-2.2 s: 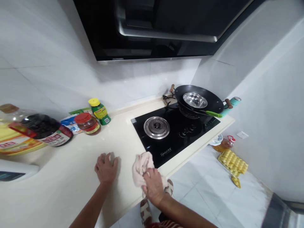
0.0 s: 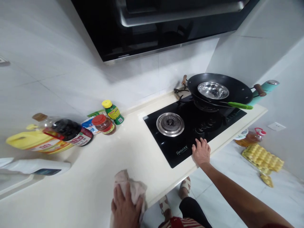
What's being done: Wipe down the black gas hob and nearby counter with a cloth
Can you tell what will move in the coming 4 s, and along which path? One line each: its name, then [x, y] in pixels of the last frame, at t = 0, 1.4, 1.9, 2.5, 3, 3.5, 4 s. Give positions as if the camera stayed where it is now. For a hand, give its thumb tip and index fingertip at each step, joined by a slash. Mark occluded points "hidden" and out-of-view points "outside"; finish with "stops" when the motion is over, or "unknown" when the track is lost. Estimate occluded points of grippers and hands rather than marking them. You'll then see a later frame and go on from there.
pale pink cloth: [129, 193] [115, 154] [152, 159] [120, 166] [131, 122] [143, 125] [164, 161]
left hand: [138, 198]/[130, 183] [127, 153]/[120, 149] [158, 167]/[154, 155] [123, 167]/[116, 157] [135, 120]/[130, 116] [147, 122]/[142, 117] [170, 166]/[168, 154]

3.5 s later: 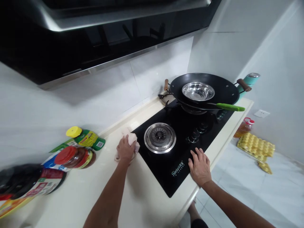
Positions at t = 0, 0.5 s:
pale pink cloth: [129, 146] [160, 192]
left hand: [134, 142]/[128, 136] [168, 196]/[163, 181]

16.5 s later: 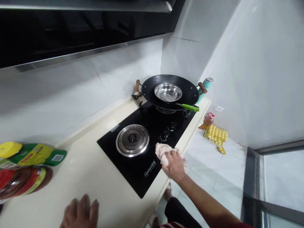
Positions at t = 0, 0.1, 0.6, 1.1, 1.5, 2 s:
pale pink cloth: [168, 155] [161, 166] [150, 167] [155, 160] [155, 162] [135, 175]
right hand: [165, 163]/[165, 154] [157, 177]/[156, 165] [159, 161]/[158, 151] [177, 141]/[178, 136] stops

